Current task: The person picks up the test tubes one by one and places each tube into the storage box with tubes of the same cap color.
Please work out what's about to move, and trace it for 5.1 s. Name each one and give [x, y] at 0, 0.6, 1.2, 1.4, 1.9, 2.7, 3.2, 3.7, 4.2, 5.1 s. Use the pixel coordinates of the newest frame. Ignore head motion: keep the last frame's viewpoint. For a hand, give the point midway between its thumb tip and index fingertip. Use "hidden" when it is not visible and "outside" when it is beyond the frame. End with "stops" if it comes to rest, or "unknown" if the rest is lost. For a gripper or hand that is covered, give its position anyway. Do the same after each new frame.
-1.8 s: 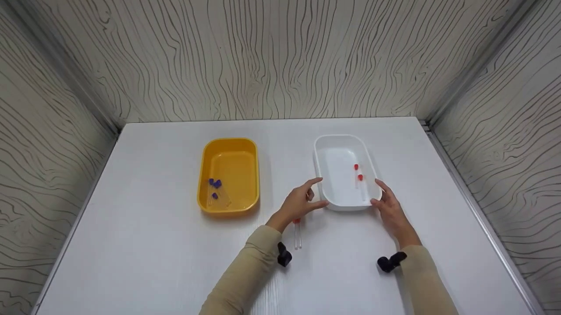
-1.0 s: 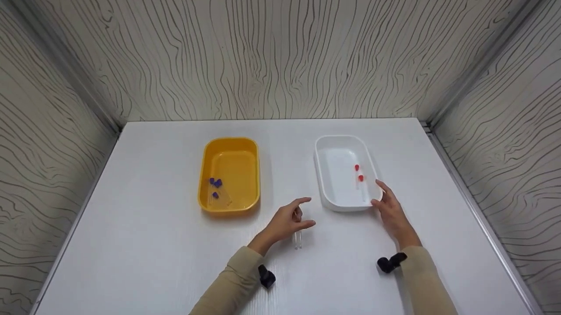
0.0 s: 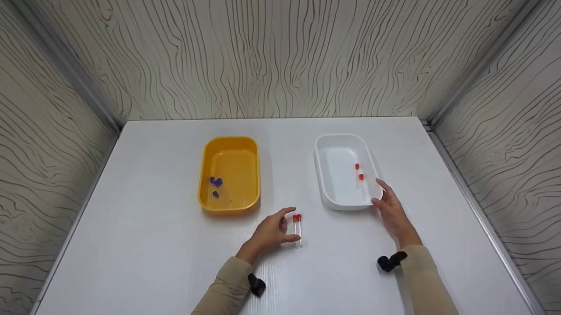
clear test tube with red cap: [295, 231] [295, 231] [295, 231] [295, 231] [296, 227] [304, 212] [319, 204] [327, 193] [330, 184] [330, 182]
left hand: [305, 231] [303, 237] [303, 239] [303, 239] [304, 235] [313, 220] [328, 211] [336, 200] [339, 192] [337, 191]

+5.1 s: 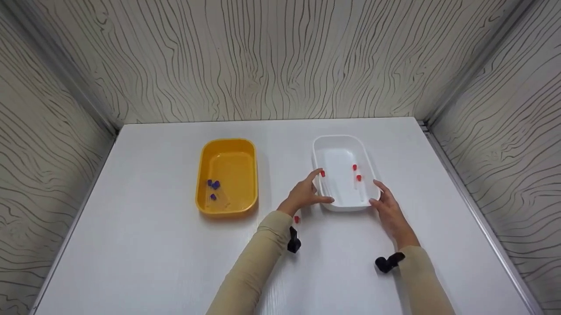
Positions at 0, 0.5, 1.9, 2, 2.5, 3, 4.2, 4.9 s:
clear test tube with red cap: [325, 185] [347, 183] stops
left hand: [334, 192] [334, 192] [327, 198] [325, 200] [315, 215] [307, 226] [306, 241] [307, 240]

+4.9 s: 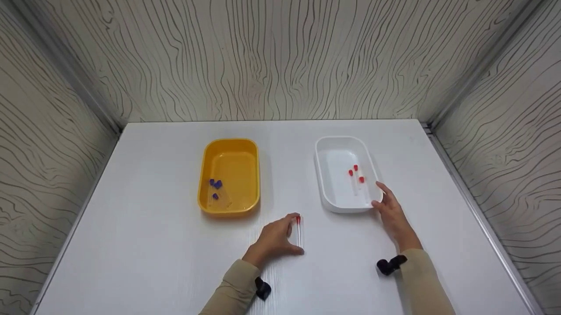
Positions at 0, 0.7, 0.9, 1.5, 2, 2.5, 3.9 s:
clear test tube with red cap: [299, 233] [302, 221] [305, 217] [314, 204] [324, 196] [330, 189] [329, 186]
left hand: [308, 241] [311, 229] [314, 224] [324, 210] [334, 204] [340, 197] [338, 193]

